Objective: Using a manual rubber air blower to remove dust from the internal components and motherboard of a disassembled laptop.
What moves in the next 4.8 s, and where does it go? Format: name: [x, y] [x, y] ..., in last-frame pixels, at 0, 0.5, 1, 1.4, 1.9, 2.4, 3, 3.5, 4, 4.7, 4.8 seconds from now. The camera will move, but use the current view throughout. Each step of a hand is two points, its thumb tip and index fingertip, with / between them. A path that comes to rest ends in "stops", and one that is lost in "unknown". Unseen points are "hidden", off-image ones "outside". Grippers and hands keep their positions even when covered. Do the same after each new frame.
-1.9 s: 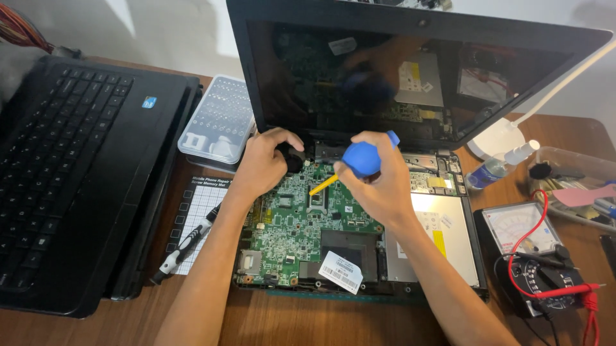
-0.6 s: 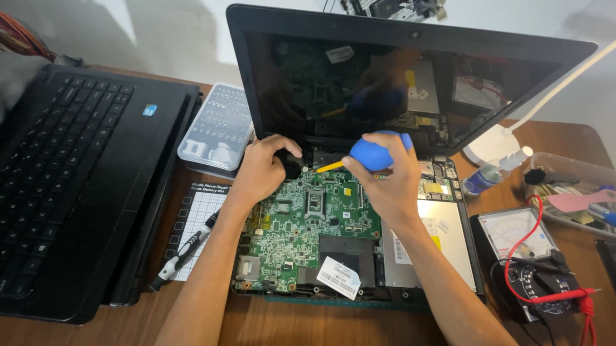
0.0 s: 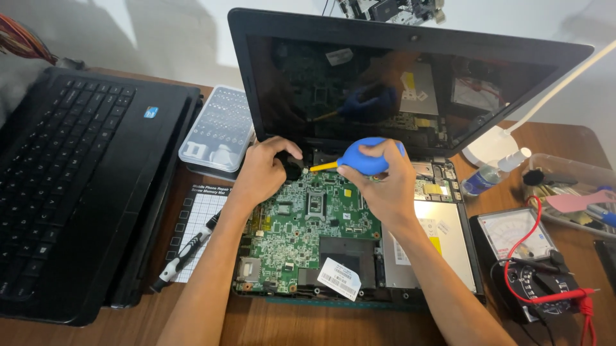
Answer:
blue rubber air blower with yellow nozzle: [365, 157] [376, 158] [374, 160] [382, 155] [364, 158] [366, 157] [375, 158] [369, 161] [378, 159] stops
left hand: [273, 158]/[302, 154] [272, 160]/[301, 156] [275, 161]/[303, 173] [275, 158]/[298, 175] [277, 156]/[294, 176] [276, 159]/[288, 183] stops
right hand: [340, 167]/[363, 152] [356, 160]/[373, 154] [350, 158]/[368, 148] [355, 153]/[378, 134] [338, 166]/[359, 141] [341, 166]/[360, 147] [349, 164]/[378, 135] [344, 164]/[368, 141] [364, 160]/[382, 136] [353, 160]/[379, 147] [353, 156]/[379, 143]

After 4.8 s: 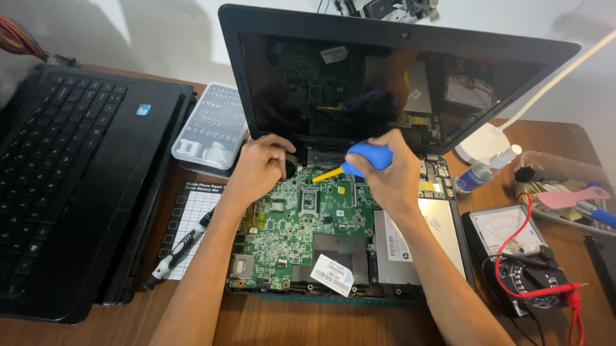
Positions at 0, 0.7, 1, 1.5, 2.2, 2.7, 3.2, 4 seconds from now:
blue rubber air blower with yellow nozzle: [368, 158] [367, 157] [368, 159] [374, 154] [388, 151] [386, 150] [375, 154] [355, 170]
right hand: [347, 154]/[372, 141] [339, 157]/[371, 137] [346, 154]/[371, 144] [340, 153]/[405, 120] [359, 143]/[378, 146] [355, 140]/[374, 146] [349, 150]/[366, 147] [337, 170]/[351, 173]

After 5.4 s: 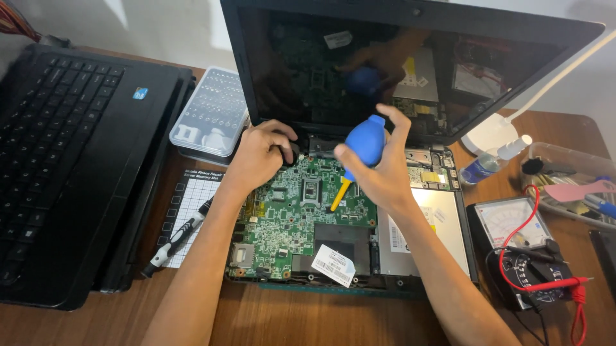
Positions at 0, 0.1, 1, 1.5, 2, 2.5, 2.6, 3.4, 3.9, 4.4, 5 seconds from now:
blue rubber air blower with yellow nozzle: [365, 144] [357, 146] [366, 140] [357, 148] [349, 149] [344, 152] [340, 150] [345, 156] [342, 160] [324, 156] [312, 184]
left hand: [270, 142]/[291, 164] [270, 143]/[290, 164] [272, 144]/[290, 164] [274, 142]/[291, 163] [274, 143]/[291, 163] [274, 146]/[289, 164] [274, 146]/[289, 164] [276, 147]/[290, 163] [275, 143]/[290, 163] [274, 148]/[292, 162] [268, 132]/[293, 141]
right hand: [338, 153]/[380, 107] [330, 161]/[367, 113] [350, 143]/[359, 124] [331, 157]/[349, 125] [330, 167]/[344, 124] [332, 166]/[337, 127] [325, 169]/[334, 126] [321, 170]/[340, 132] [323, 168]/[335, 141] [314, 185]/[329, 134] [308, 191]/[326, 184]

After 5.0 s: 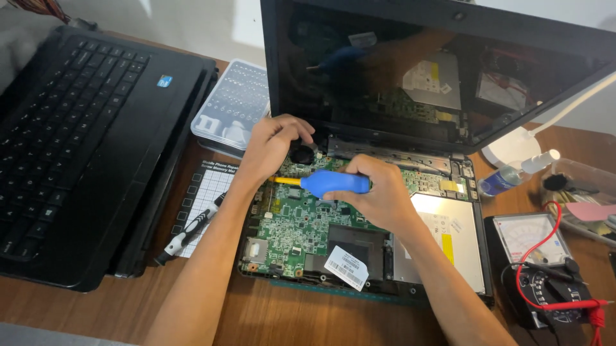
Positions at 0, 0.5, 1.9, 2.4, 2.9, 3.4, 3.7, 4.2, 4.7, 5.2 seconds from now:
blue rubber air blower with yellow nozzle: [330, 184] [332, 181] [355, 162] [347, 168] [332, 190] [330, 190] [324, 191] [328, 184] [338, 173] [349, 167]
left hand: [289, 128]/[313, 138] [287, 120]/[316, 133] [289, 141]/[313, 147] [294, 145]/[310, 155] [292, 139]/[312, 146] [295, 130]/[316, 145] [294, 130]/[318, 144] [292, 128]/[317, 139] [287, 120]/[318, 136] [284, 120]/[316, 141]
right hand: [326, 191]/[344, 184] [331, 191]/[337, 177] [342, 180]/[359, 144] [337, 179]/[349, 148] [330, 205]/[333, 176] [325, 199]/[339, 186] [314, 209]/[321, 170] [320, 190]/[331, 170] [324, 177]/[345, 162] [336, 182]/[353, 148]

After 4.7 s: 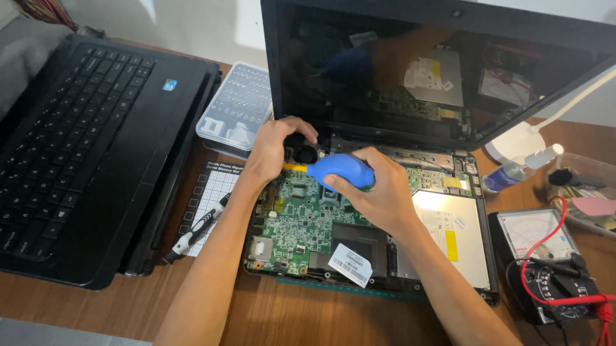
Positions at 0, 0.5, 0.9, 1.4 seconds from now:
blue rubber air blower with yellow nozzle: [340, 171] [351, 165] [351, 172] [337, 181]
right hand: [327, 176]/[347, 161] [338, 180]/[354, 146] [345, 173]/[357, 165] [336, 180]/[348, 179]

